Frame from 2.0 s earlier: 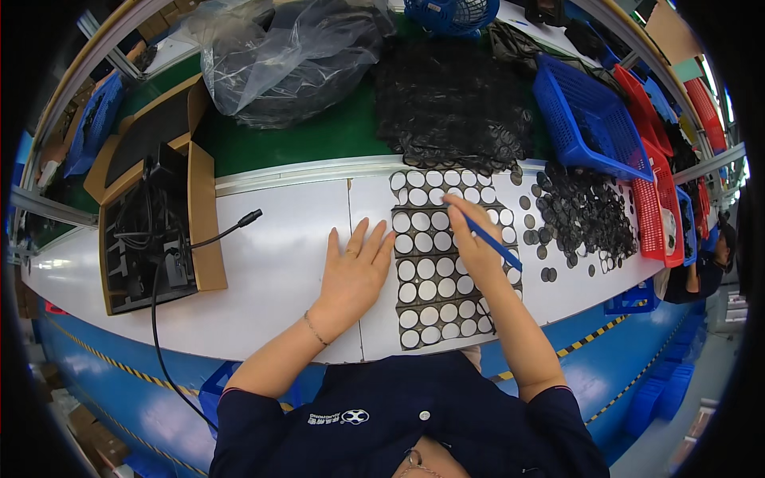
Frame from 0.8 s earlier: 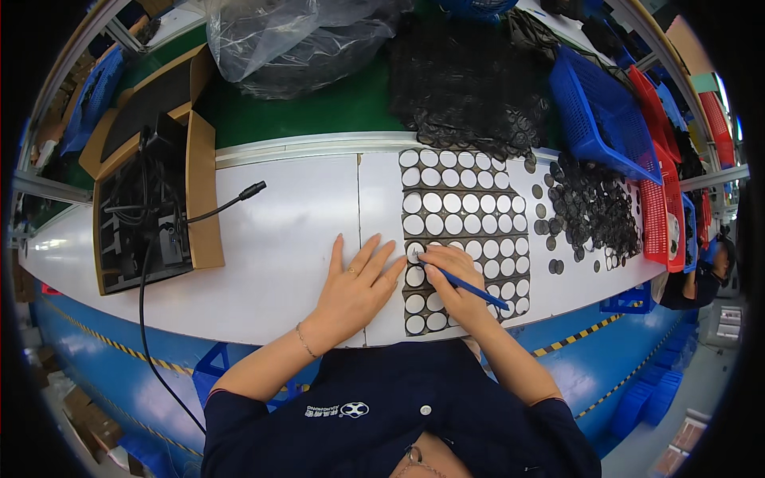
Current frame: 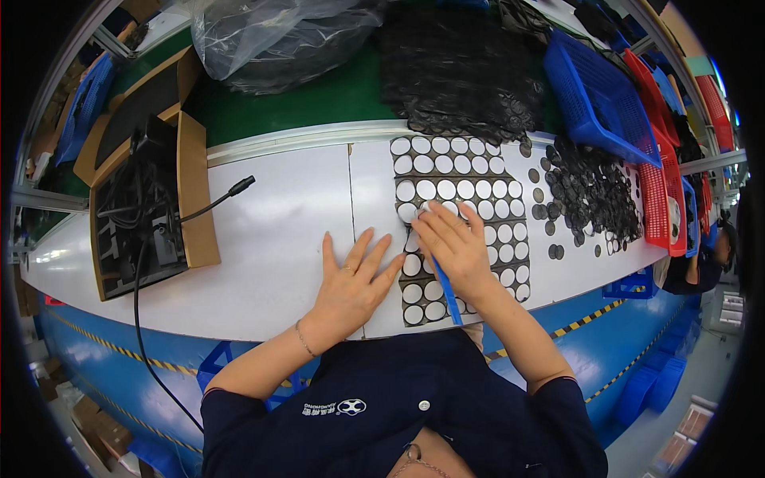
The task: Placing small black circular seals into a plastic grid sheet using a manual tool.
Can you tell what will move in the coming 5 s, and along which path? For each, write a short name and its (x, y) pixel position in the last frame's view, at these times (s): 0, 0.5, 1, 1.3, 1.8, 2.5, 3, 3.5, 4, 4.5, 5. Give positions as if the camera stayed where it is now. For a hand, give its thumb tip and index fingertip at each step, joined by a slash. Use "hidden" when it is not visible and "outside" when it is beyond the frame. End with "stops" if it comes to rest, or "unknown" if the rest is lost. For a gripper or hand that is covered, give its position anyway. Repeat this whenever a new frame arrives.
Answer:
blue craft knife: (445, 286) (460, 303) (449, 310) (477, 278) (462, 325) (458, 326) (448, 348) (481, 319) (492, 278) (499, 282) (488, 307)
small bunch of black ring seals: hidden hidden hidden hidden hidden hidden hidden hidden (432, 274) (445, 294) (438, 304)
left hand: (383, 281)/(398, 259) (382, 298)/(397, 282) (383, 298)/(397, 282) (382, 297)/(397, 280) (379, 320)/(399, 305) (379, 320)/(400, 305) (382, 321)/(399, 304) (381, 320)/(398, 304) (421, 292)/(421, 252) (415, 274)/(418, 267) (387, 295)/(399, 282)
right hand: (427, 237)/(423, 220) (419, 288)/(416, 275) (412, 291)/(410, 276) (443, 244)/(443, 226) (421, 313)/(419, 301) (420, 314)/(416, 302) (415, 314)/(411, 301) (448, 285)/(443, 269) (457, 265)/(441, 259) (469, 283)/(453, 281) (452, 300)/(441, 290)

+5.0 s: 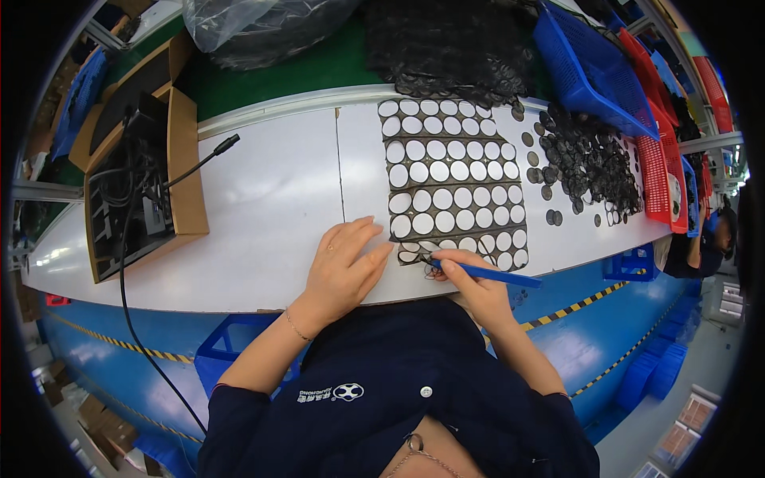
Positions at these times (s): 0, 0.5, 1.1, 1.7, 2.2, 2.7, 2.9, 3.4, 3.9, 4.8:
blue craft knife: (485, 272) (461, 269) (445, 291) (560, 216) (659, 117) (628, 102) (643, 92) (612, 161) (642, 172) (388, 141)
black mesh sheet with empty holes: (453, 186) (453, 186) (453, 186) (453, 186) (453, 186) (453, 186) (453, 186) (528, 197) (608, 178) (615, 176)
small bunch of black ring seals: (433, 269) (411, 267) (408, 254) (516, 201) (626, 75) (602, 75) hidden hidden hidden hidden
left hand: (379, 261)/(391, 245) (381, 277)/(395, 265) (381, 276)/(396, 264) (395, 264)/(407, 252) (413, 213)/(422, 198) (398, 202)/(395, 171) (403, 193)/(401, 177) (463, 205)/(470, 194) (439, 202)/(445, 195) (378, 114)/(408, 120)
right hand: (447, 264)/(435, 255) (419, 264)/(412, 254) (418, 259)/(415, 242) (550, 202)/(528, 191) (636, 84)/(620, 72) (612, 65)/(600, 70) (634, 80)/(624, 78) (586, 172)/(578, 175) (630, 172)/(624, 179) (524, 149)/(537, 129)

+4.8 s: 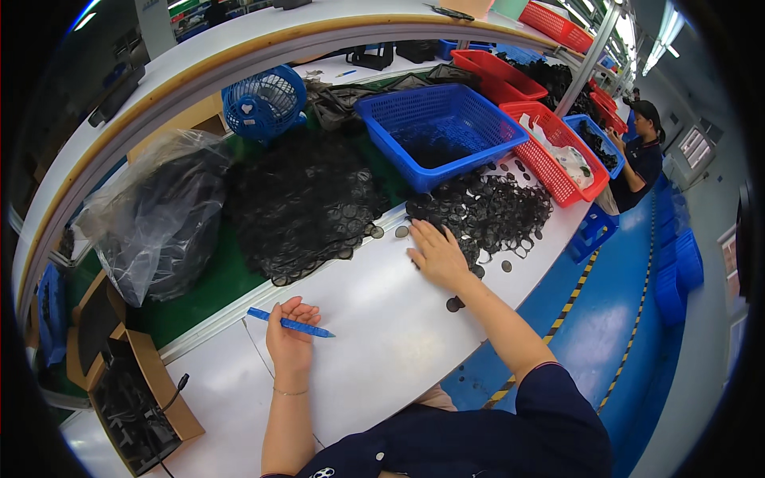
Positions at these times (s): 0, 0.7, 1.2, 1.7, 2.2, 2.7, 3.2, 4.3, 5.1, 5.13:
heap of black mesh discs: (466, 219) (478, 206) (488, 215) (489, 208) (491, 208) (496, 207) (500, 207) (493, 215) (487, 215) (487, 215)
right hand: (409, 253)/(413, 226) (490, 182)/(491, 182) (402, 266)/(400, 245) (440, 242)/(444, 220) (440, 236)/(443, 217) (449, 228)/(452, 212) (433, 238)/(438, 217) (461, 223)/(461, 212) (513, 180)/(500, 175) (510, 182)/(498, 176)

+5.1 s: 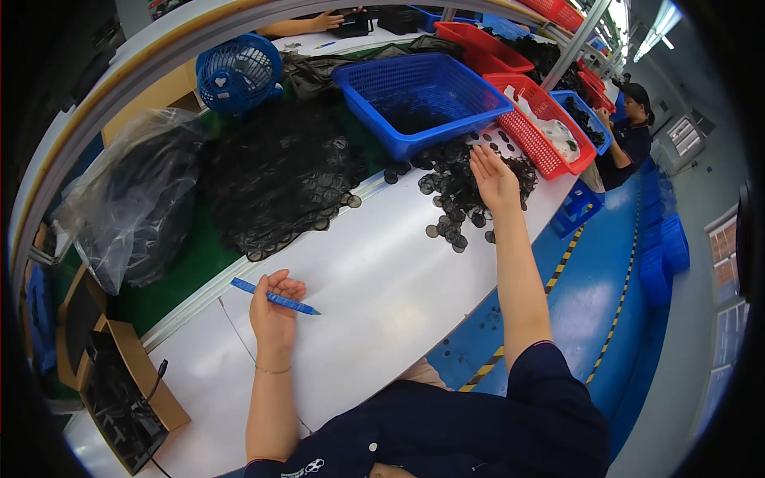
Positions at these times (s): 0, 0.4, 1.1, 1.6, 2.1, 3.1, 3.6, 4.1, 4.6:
blue craft knife: (275, 298) (294, 297) (333, 229) (345, 243) (370, 265) (366, 262) (425, 264) (374, 251) (432, 222)
black mesh sheet with filled rings: hidden hidden (275, 182) (275, 176) (285, 177) (154, 247) (324, 291) (330, 289) (322, 293)
left hand: (261, 277)/(285, 272) (283, 277)/(305, 261) (234, 208)/(230, 210) (235, 189)/(231, 193) (275, 149)/(267, 149) (104, 266)/(96, 263) (383, 311)/(375, 276) (317, 267)/(299, 267) (284, 251)/(274, 245)
right hand: (493, 152)/(480, 146) (318, 320)/(312, 288) (319, 236)/(311, 239) (327, 254)/(324, 267) (355, 274)/(344, 285) (349, 277)/(338, 283) (411, 266)/(397, 270) (363, 259)/(373, 244) (399, 239)/(399, 236)

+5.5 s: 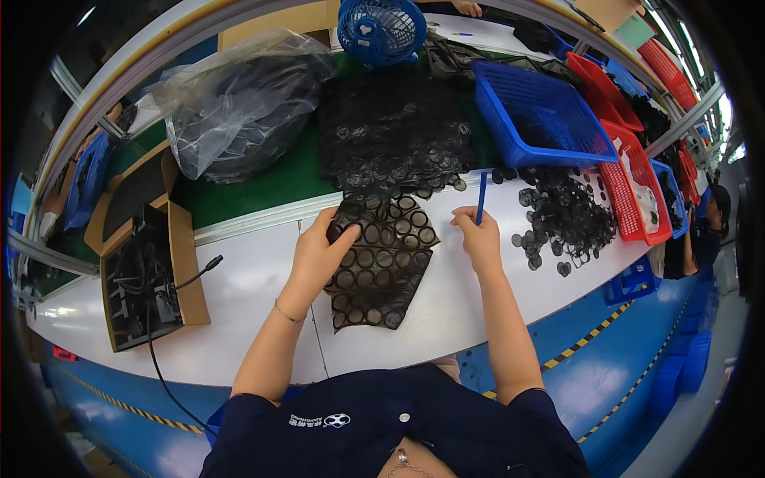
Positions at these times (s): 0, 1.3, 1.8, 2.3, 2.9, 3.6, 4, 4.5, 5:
blue craft knife: (480, 206) (449, 240) (412, 288) (506, 235) (490, 292) (435, 188) (425, 202) (452, 174) (464, 184)
black mesh sheet with filled rings: (379, 257) (360, 256) (404, 223) (403, 234) (403, 272) (386, 286) (389, 286) (388, 278) (391, 274)
left hand: (356, 232)/(345, 214) (325, 234)/(336, 225) (374, 195)/(390, 171) (344, 177)/(363, 174) (366, 296)/(364, 275) (335, 232)/(323, 214) (339, 226)/(332, 220) (330, 211)/(322, 207) (330, 210)/(322, 200)
right hand: (452, 215)/(453, 214) (433, 244)/(430, 248) (432, 241)/(400, 252) (477, 247)/(462, 224) (465, 300)/(458, 286) (422, 210)/(429, 196) (422, 221)/(427, 214) (442, 196)/(448, 187) (447, 207)/(454, 200)

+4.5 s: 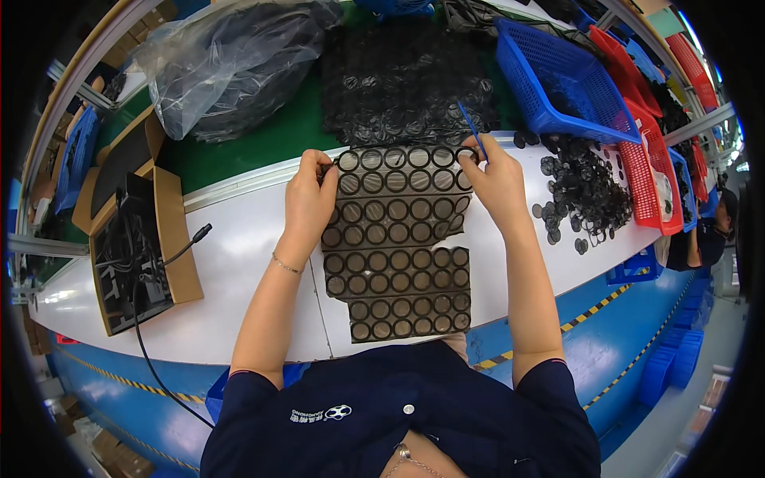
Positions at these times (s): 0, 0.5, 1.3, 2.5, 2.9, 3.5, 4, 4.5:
blue craft knife: (475, 134) (484, 146) (500, 232) (485, 356) (472, 368) (494, 327) (548, 286) (494, 298)
left hand: (336, 168)/(327, 164) (335, 167)/(326, 156) (440, 332)/(454, 316) (426, 338)/(446, 323) (425, 338)/(445, 324) (429, 337)/(445, 318) (432, 337)/(447, 319) (426, 315)/(439, 289)
right hand: (463, 157)/(469, 147) (465, 169)/(472, 161) (480, 246)/(486, 243) (461, 335)/(465, 326) (463, 329)/(463, 317) (466, 306)/(463, 299) (524, 260)/(527, 248) (463, 281)/(460, 270)

